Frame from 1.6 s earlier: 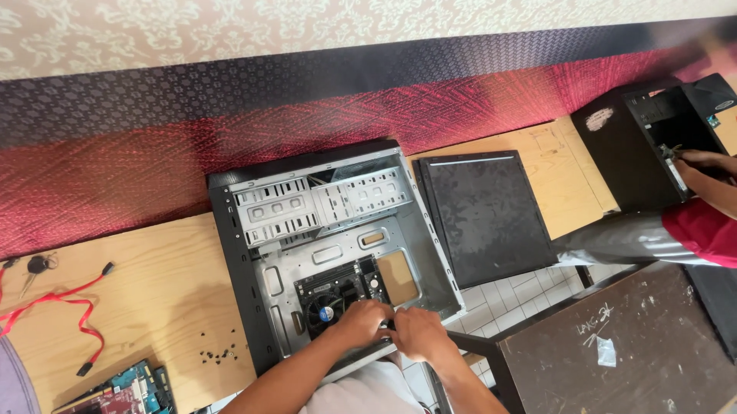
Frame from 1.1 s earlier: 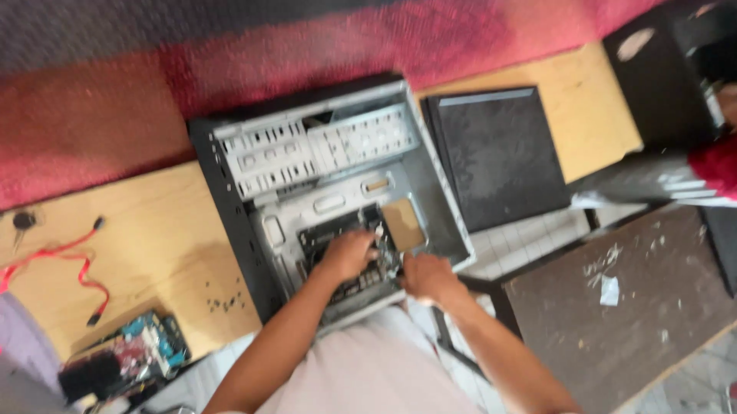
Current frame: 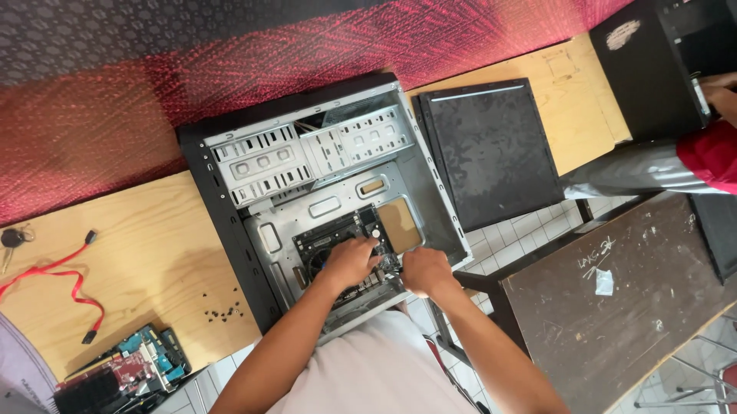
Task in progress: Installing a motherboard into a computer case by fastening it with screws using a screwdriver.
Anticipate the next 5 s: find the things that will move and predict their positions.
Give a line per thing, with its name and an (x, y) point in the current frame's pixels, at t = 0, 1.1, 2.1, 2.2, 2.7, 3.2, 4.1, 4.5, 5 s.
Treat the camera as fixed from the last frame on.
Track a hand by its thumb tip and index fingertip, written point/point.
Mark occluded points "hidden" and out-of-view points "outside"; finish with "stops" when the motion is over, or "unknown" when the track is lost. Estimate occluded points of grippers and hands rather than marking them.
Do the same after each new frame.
black-handled screwdriver: (400, 263) (389, 279) hidden hidden hidden hidden hidden hidden hidden
left hand: (380, 258)/(377, 244) (398, 284)/(389, 275) (394, 277)/(392, 272) (392, 275)/(392, 274) (401, 278)/(398, 270) (410, 280)/(404, 261) (391, 274)/(391, 278) (395, 277)/(396, 275) (405, 280)/(399, 275)
right hand: (406, 276)/(415, 277) (387, 247)/(393, 244) (375, 256)/(387, 250) (375, 256)/(388, 249) (363, 268)/(378, 257) (363, 265)/(378, 254) (368, 265)/(390, 271) (366, 263)/(384, 262) (383, 261)/(403, 257)

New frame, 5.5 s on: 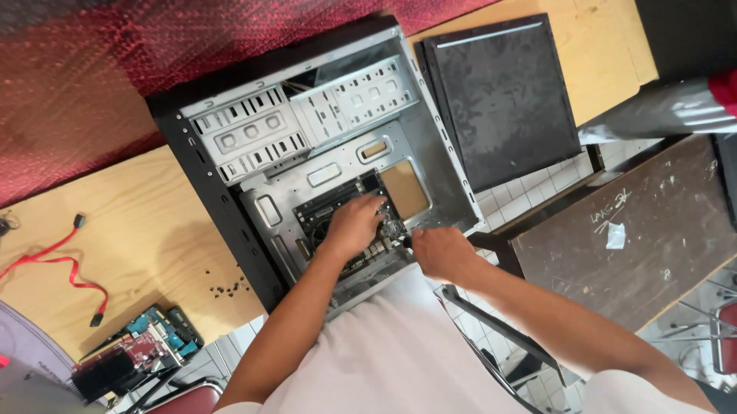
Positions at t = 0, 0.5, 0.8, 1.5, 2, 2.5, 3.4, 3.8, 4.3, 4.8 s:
black-handled screwdriver: (408, 241) (404, 245) (397, 239) (399, 243) (401, 244) (402, 246) (388, 188) stops
left hand: (384, 219)/(386, 202) (375, 207)/(377, 195) (358, 194)/(359, 182) (315, 169)/(315, 159) (319, 169)/(319, 159) (323, 170)/(326, 161) (366, 212)/(348, 190) stops
right hand: (421, 247)/(428, 247) (418, 255)/(425, 249) (412, 259)/(418, 252) (415, 257)/(423, 243) (404, 258)/(422, 254) (405, 249)/(425, 259) (391, 200)/(410, 199) stops

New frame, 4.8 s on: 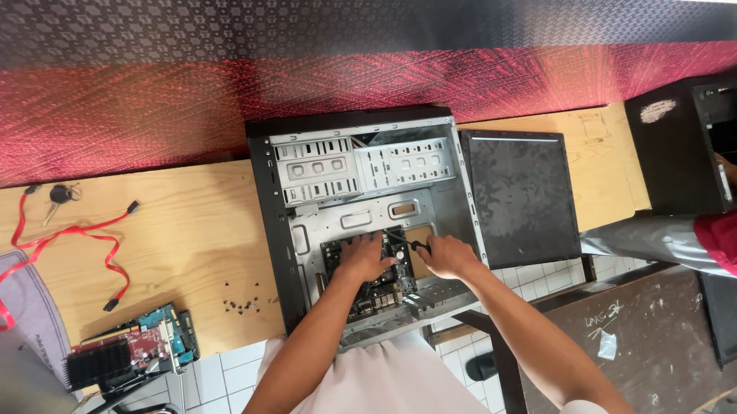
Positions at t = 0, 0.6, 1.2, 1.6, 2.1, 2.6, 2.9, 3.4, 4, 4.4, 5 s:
black-handled screwdriver: (415, 245) (413, 245) (414, 245) (414, 228) hidden hidden hidden hidden hidden hidden hidden
right hand: (419, 251)/(430, 258) (418, 252)/(430, 257) (418, 252)/(429, 256) (420, 237)/(425, 232) (400, 220)/(395, 219) (398, 219)/(396, 224) (383, 220)/(387, 225) (392, 221)/(394, 228) (420, 230)/(423, 230) (413, 229)/(415, 228) (407, 222)/(408, 222)

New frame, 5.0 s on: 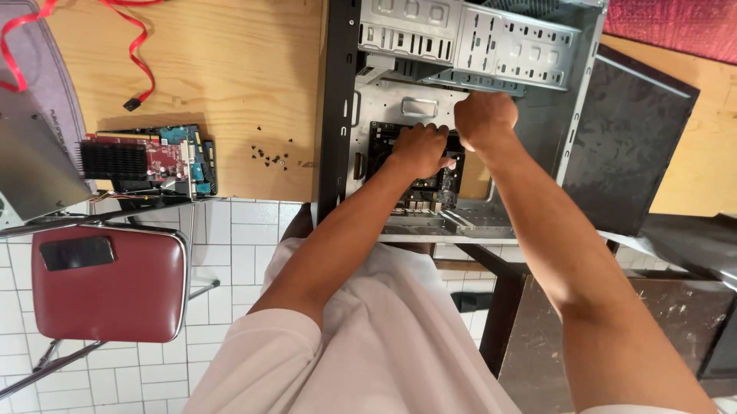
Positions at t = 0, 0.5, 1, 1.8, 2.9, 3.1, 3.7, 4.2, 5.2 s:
black-handled screwdriver: hidden hidden hidden (485, 133) (493, 145) (491, 147) (476, 141) (485, 137) (497, 160)
right hand: (476, 130)/(477, 132) (471, 134)/(470, 134) (469, 131)/(467, 128) (501, 147)/(500, 139) (497, 150)/(505, 143) (496, 150)/(506, 142) (492, 144)/(492, 139) (493, 140)/(495, 139) (493, 171)/(500, 176)

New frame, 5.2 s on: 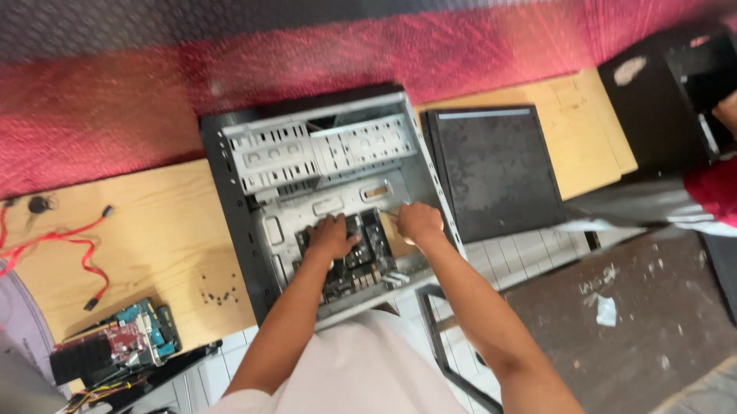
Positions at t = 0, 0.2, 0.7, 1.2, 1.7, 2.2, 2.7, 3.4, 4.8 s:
black-handled screwdriver: (396, 215) (395, 223) (411, 232) (415, 230) (389, 255) (391, 266) (390, 259) (394, 255) (415, 226)
left hand: (358, 237)/(341, 216) (357, 238)/(338, 219) (365, 255)/(340, 218) (341, 265)/(326, 224) (358, 275)/(324, 255) (328, 262)/(306, 251) (346, 274)/(314, 246) (352, 272)/(319, 244) (223, 341)/(215, 341)
right hand: (396, 224)/(407, 226) (388, 227)/(402, 229) (404, 235)/(412, 236) (409, 233)/(411, 236) (387, 260)/(397, 268) (389, 274)/(393, 273) (391, 264)/(390, 265) (393, 261)/(401, 273) (414, 233)/(409, 238)

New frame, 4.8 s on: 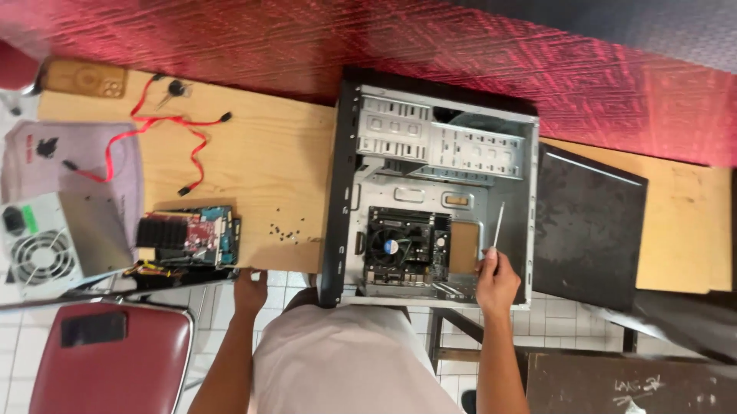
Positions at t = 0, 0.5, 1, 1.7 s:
black-handled screwdriver: (495, 246) (491, 250) (491, 253) (595, 297)
left hand: (263, 270)/(256, 267) (261, 273)/(256, 279) (256, 270)/(254, 270) (264, 304)/(261, 310)
right hand: (492, 252)/(482, 255) (488, 254)/(480, 256) (487, 256)/(481, 259) (613, 309)/(577, 280)

